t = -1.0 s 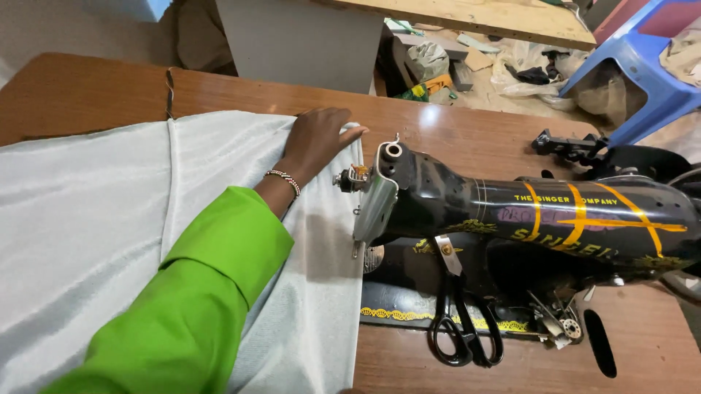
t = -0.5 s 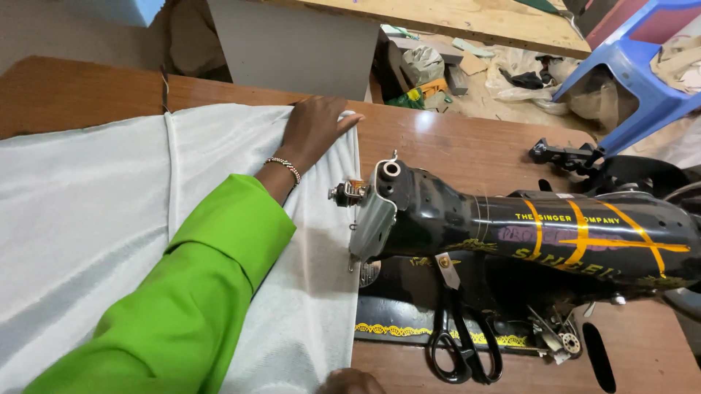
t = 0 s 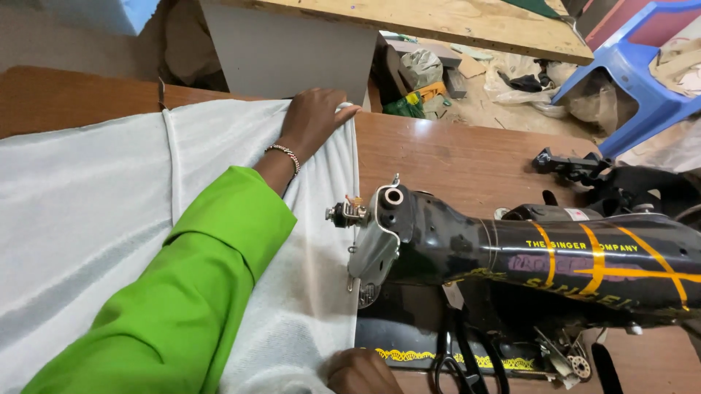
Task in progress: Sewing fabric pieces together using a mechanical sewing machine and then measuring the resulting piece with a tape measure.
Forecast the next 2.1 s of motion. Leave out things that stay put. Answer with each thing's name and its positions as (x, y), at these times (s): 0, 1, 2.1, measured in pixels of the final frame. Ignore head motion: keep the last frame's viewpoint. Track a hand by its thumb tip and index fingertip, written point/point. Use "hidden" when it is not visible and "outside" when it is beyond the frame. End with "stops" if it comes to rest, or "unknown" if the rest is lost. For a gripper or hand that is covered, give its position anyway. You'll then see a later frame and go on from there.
white fabric: (188, 224) (191, 192) (175, 205)
left hand: (359, 107)/(335, 114) (344, 79)/(320, 87) (316, 94)/(305, 91)
right hand: outside/(329, 393) (316, 342)/(332, 329) (348, 337)/(338, 314)

